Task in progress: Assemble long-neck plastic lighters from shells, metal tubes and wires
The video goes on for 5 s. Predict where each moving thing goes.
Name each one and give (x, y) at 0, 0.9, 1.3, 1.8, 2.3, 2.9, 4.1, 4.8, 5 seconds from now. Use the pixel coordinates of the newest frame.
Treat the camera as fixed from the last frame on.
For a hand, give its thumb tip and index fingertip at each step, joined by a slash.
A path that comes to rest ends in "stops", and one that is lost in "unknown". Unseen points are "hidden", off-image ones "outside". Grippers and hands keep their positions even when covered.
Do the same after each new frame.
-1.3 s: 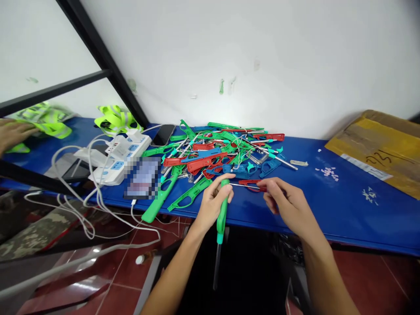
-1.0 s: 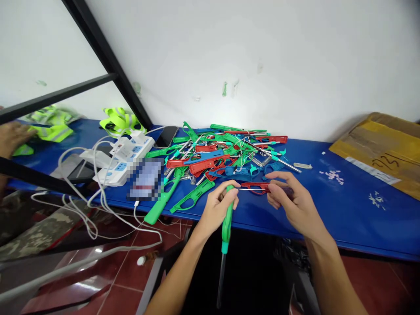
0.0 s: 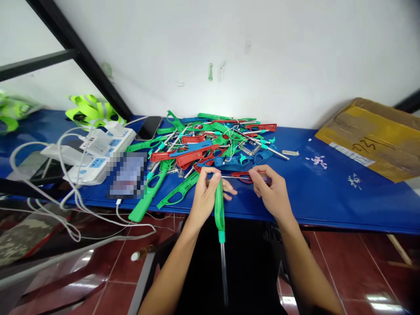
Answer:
assembled green long-neck lighter: (220, 222) (211, 225) (209, 226) (210, 227) (208, 229) (208, 230) hidden hidden hidden
small screwdriver with red and clear handle: (249, 178) (245, 179) (247, 182) (248, 182) (249, 184) (301, 179) (289, 177) stops
green lighter shell half: (180, 190) (180, 190) (180, 190) (180, 190) (180, 190) (180, 190) (180, 190) (184, 188) (173, 184)
left hand: (220, 170)/(218, 175) (215, 166)/(214, 177) (218, 167)/(217, 177) (221, 167)/(218, 178) (224, 169)/(219, 179) (224, 170)/(216, 179) (224, 188)/(226, 193) (185, 195)/(183, 177) (173, 194)/(169, 172)
right hand: (250, 170)/(250, 176) (247, 177)/(244, 169) (247, 178)/(242, 169) (247, 179)/(245, 169) (248, 184)/(246, 183) (297, 186)/(295, 176) outside (248, 175)/(243, 162) (241, 159)/(235, 149)

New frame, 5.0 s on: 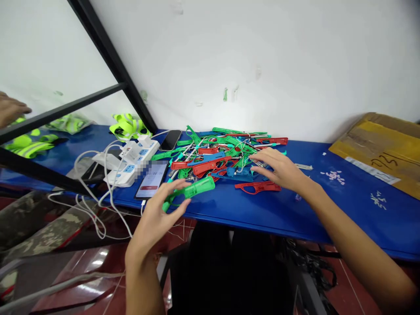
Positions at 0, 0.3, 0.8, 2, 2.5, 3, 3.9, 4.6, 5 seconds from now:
green lighter shell half: (192, 190) (250, 158) (250, 137) (259, 183) stops
metal tube with teal collar: (285, 165) (285, 165) (285, 165) (275, 145) (309, 134) (274, 152) (252, 154) (238, 164) (244, 176)
black igniter with white wires: hidden hidden hidden (263, 131) (311, 116) (328, 134) (299, 162) (354, 211) (353, 204)
left hand: (190, 199)/(188, 179) (248, 165)/(258, 150) (242, 143)/(239, 147) (255, 175)/(248, 183) (257, 163)/(251, 166) (261, 162)/(265, 151) (248, 158)/(250, 159) (240, 167)/(237, 166) (243, 177)/(243, 175)
right hand: (252, 170)/(246, 161) (266, 149)/(254, 150) (296, 152)/(295, 153) (280, 150)/(276, 146) (306, 140)/(305, 134) (275, 151)/(274, 148) (269, 154)/(268, 140) (371, 187)/(362, 186) (345, 200)/(345, 202)

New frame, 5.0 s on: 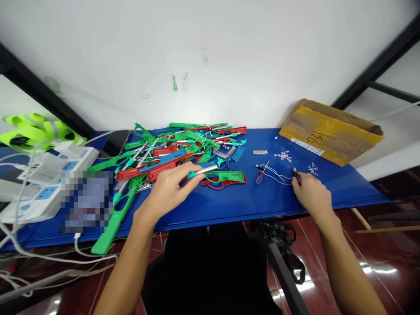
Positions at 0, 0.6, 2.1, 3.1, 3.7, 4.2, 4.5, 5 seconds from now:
metal tube with teal collar: (200, 172) (200, 129) (197, 144) (195, 146) (200, 151) (197, 149) (193, 146) (193, 145)
black igniter with white wires: (297, 177) (247, 126) (232, 144) (230, 147) (228, 152) (232, 150) (229, 146) (233, 144)
left hand: (201, 174)/(202, 171) (202, 132)/(203, 132) (198, 146)/(199, 146) (201, 146)/(200, 149) (205, 151)/(204, 154) (200, 150)/(199, 152) (198, 147)/(197, 149) (197, 145)/(196, 148)
right hand: (292, 175)/(293, 175) (249, 130)/(247, 131) (228, 146)/(226, 147) (225, 150)/(223, 151) (218, 157)/(216, 150) (223, 152)/(223, 154) (228, 149)/(219, 146) (229, 146)/(224, 143)

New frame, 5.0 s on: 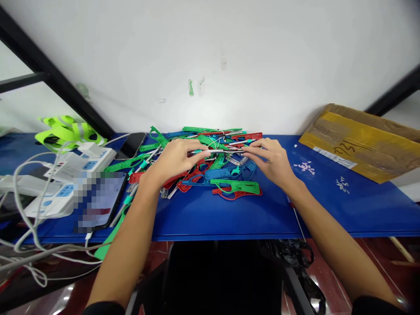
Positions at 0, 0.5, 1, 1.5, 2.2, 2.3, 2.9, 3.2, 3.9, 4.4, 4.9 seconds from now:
metal tube with teal collar: (206, 151) (208, 153) (219, 162) (221, 162) (213, 160) (212, 158) (212, 160) (210, 158) (214, 160) (216, 161) (212, 172)
black igniter with white wires: (249, 152) (249, 153) (236, 163) (241, 162) (238, 162) (238, 162) (241, 161) (240, 164) (241, 162) (239, 161) (235, 170)
left hand: (210, 152)/(210, 155) (211, 153)/(210, 155) (226, 166)/(227, 159) (225, 164)/(226, 163) (219, 160)/(220, 161) (218, 159)/(220, 158) (219, 160)/(221, 161) (218, 160)/(219, 160) (220, 162)/(225, 157) (221, 163)/(231, 161) (221, 174)/(225, 171)
right hand: (245, 154)/(240, 151) (246, 152)/(240, 151) (231, 163)/(228, 163) (237, 167)/(231, 158) (236, 163)/(229, 162) (236, 164)/(230, 162) (238, 160)/(234, 161) (231, 170)/(232, 163) (238, 162)/(235, 161) (241, 164)/(231, 159) (230, 173)/(227, 172)

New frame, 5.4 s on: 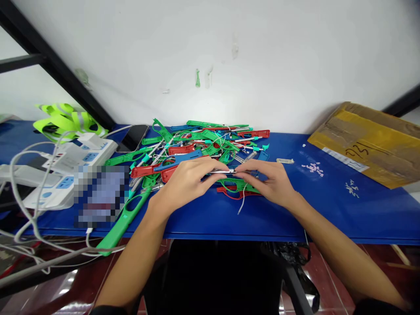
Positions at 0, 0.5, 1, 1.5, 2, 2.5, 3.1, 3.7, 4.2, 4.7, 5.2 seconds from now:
metal tube with teal collar: (215, 172) (215, 173) (216, 173) (219, 172) (217, 170) (218, 171) (221, 177) (221, 173) (225, 184) (231, 193) (236, 213)
black igniter with white wires: (238, 173) (237, 174) (242, 172) (242, 170) (241, 170) (241, 171) (244, 174) (245, 174) (249, 182) (250, 195) (275, 226)
left hand: (227, 176)/(230, 172) (227, 177)/(230, 173) (229, 176)/(231, 171) (227, 173)/(233, 171) (227, 173)/(227, 171) (227, 172)/(228, 171) (228, 176)/(232, 177) (233, 177)/(233, 174) (233, 182)/(237, 180) (236, 199)/(239, 193) (230, 190)/(232, 181)
right hand: (238, 176)/(234, 174) (239, 175)/(234, 174) (240, 175)/(233, 170) (240, 172)/(235, 172) (236, 171)/(237, 177) (236, 173)/(235, 176) (233, 178)/(242, 174) (237, 175)/(235, 178) (242, 184)/(237, 182) (241, 197)/(235, 195) (258, 223)/(253, 219)

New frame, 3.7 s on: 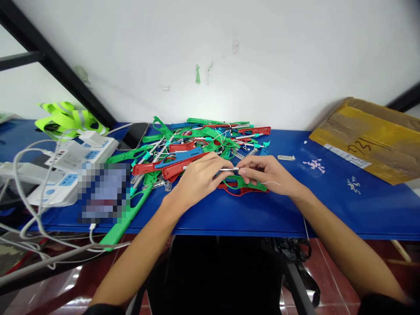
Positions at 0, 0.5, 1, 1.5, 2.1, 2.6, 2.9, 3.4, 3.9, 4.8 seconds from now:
green lighter shell half: (243, 183) (243, 183) (243, 183) (244, 183) (244, 223) (265, 192) (232, 205) (229, 196) stops
red lighter shell half: (242, 191) (242, 191) (242, 191) (242, 191) (238, 204) (257, 183) stops
metal tube with teal collar: (222, 170) (225, 181) (231, 189) (236, 209) (240, 240) (254, 232) (245, 227) (223, 222) (189, 201) (191, 191)
black igniter with white wires: (245, 170) (250, 179) (251, 192) (276, 221) (286, 255) (303, 256) (294, 246) (248, 230) (249, 211) (251, 200)
left hand: (234, 173)/(233, 171) (233, 178)/(237, 177) (237, 196)/(240, 190) (231, 186)/(233, 178) (226, 221)/(235, 217) (246, 193)/(255, 186) (215, 213)/(226, 208) (237, 234)/(239, 217) (215, 205)/(217, 202) (215, 196)/(217, 197)
right hand: (238, 172)/(235, 174) (243, 181)/(237, 179) (242, 193)/(236, 191) (259, 219)/(254, 215) (267, 247)/(262, 243) (285, 243)/(280, 241) (274, 236)/(271, 234) (236, 230)/(230, 223) (237, 218)/(228, 195) (243, 202)/(236, 199)

